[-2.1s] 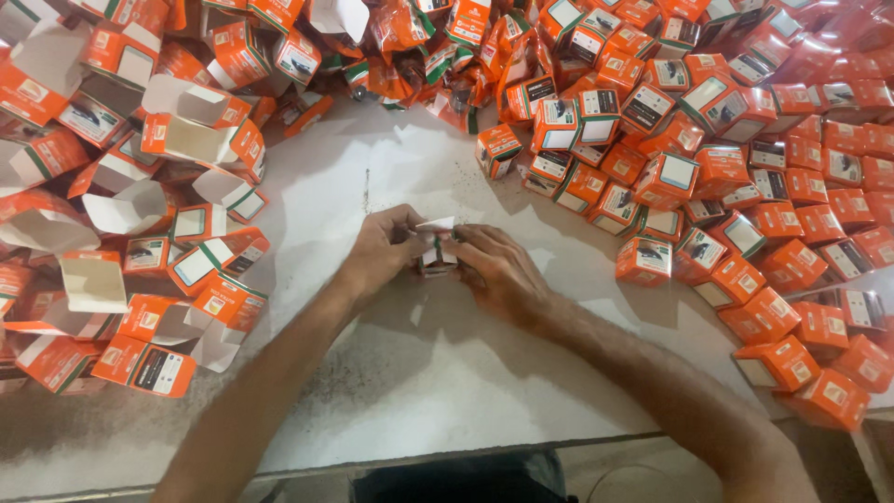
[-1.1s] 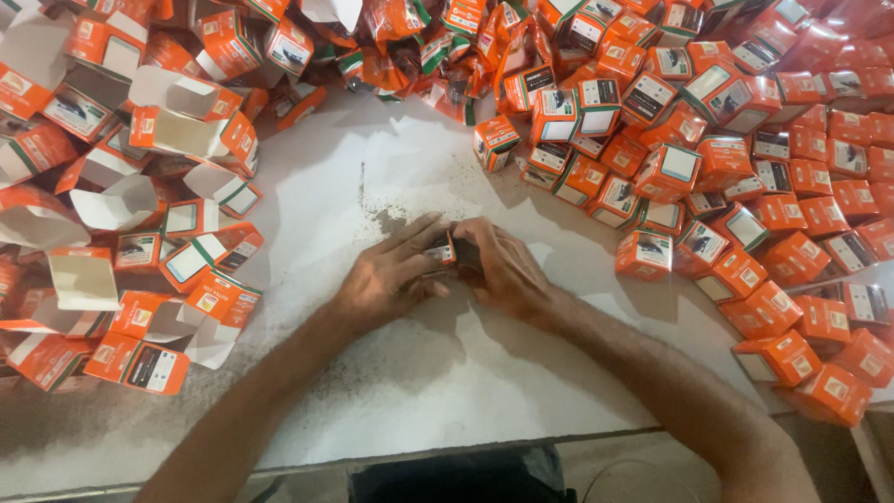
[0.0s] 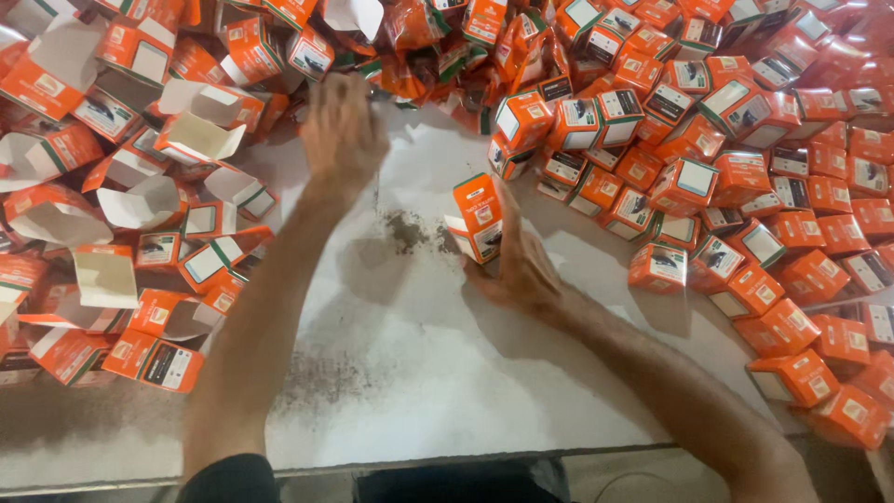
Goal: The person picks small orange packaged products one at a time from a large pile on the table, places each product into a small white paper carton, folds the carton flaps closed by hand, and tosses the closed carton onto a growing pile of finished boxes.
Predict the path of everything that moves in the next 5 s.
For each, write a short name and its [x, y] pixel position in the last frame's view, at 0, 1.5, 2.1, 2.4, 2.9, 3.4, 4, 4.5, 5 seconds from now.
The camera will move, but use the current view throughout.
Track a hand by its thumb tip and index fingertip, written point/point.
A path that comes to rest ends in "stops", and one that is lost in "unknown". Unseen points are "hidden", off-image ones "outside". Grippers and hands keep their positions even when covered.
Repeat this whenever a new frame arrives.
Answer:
small orange carton: [476, 218] [450, 261] [443, 256] [444, 256] [451, 259] [463, 260] [456, 258] [454, 264] [544, 154]
left hand: [380, 119]/[366, 100] [452, 286]/[455, 263] [438, 248]/[440, 245] [426, 256]/[436, 243] [442, 278]/[453, 245] [449, 288]/[445, 273] [441, 292]/[439, 270] [444, 291]/[444, 276] [471, 248]/[444, 170]
right hand: [463, 262]/[504, 182] [456, 296]/[449, 239] [453, 287]/[470, 236] [467, 290]/[448, 247] [463, 285]/[469, 252] [458, 285]/[470, 241] [458, 285]/[459, 221] [454, 291]/[458, 227] [517, 238]/[553, 163]

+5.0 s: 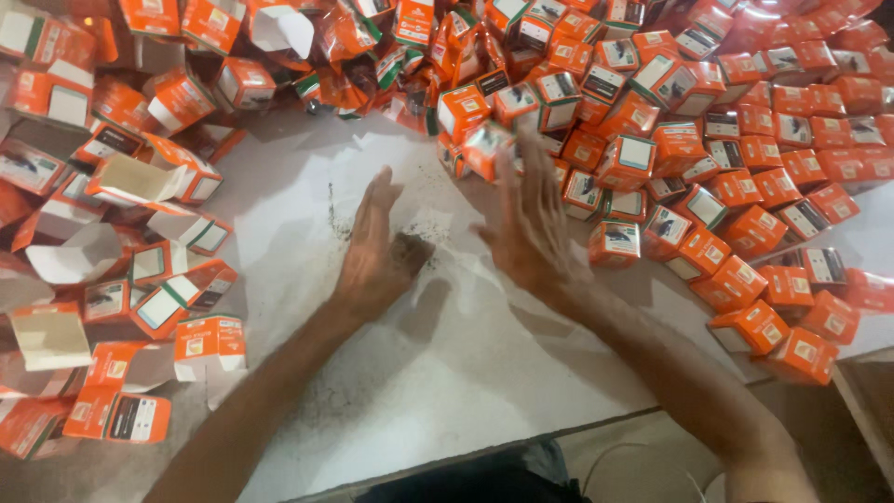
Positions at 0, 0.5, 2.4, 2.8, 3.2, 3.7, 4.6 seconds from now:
small orange carton: hidden hidden hidden hidden hidden [432, 190] [432, 248]
bunch of closed orange cartons: [751, 282] [760, 297] [635, 148] stops
bunch of open orange cartons: hidden hidden hidden hidden [279, 127] [279, 188] [207, 160]
left hand: [434, 250]/[394, 177] [551, 253]/[497, 140] unknown
right hand: [476, 233]/[498, 156] [719, 345]/[889, 292] [487, 259]/[480, 210] [490, 260]/[481, 211] [490, 260]/[483, 209] [443, 267]/[449, 198] [440, 272]/[450, 189]

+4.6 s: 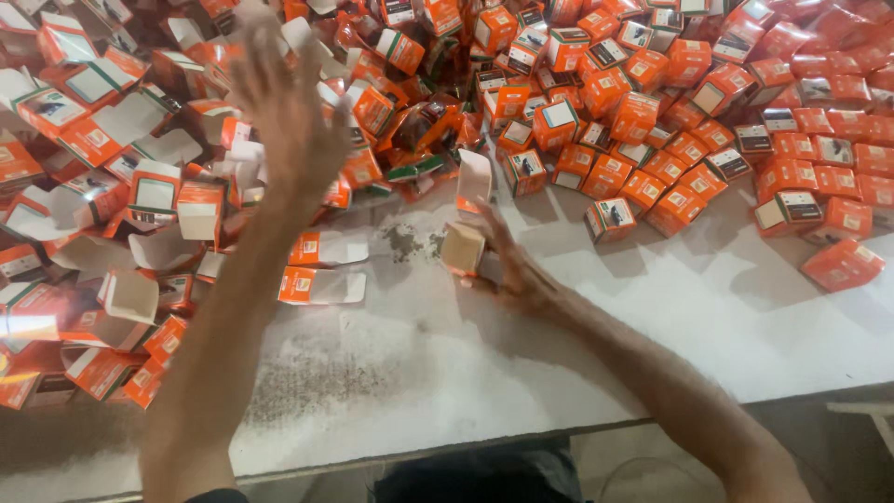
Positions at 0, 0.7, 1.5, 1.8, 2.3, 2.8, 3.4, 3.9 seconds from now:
small orange carton: [462, 251] [480, 233] [464, 256] [458, 241] [455, 256] [453, 258] [450, 267] [470, 272]
orange and green plastic packet: hidden [380, 113] [454, 253] [459, 244] [460, 263] hidden hidden hidden
left hand: [348, 108]/[329, 63] [400, 132]/[396, 126] [460, 265]/[451, 247] [473, 261]/[458, 229] [457, 265]/[454, 248] [454, 250]/[448, 248] [448, 264]/[446, 260] [456, 298]/[459, 274]
right hand: [468, 276]/[482, 200] [485, 258]/[481, 209] [477, 278]/[463, 232] [479, 282]/[463, 231] [468, 290]/[450, 237] [469, 288]/[475, 232] [469, 296]/[460, 263] [478, 296]/[481, 254]

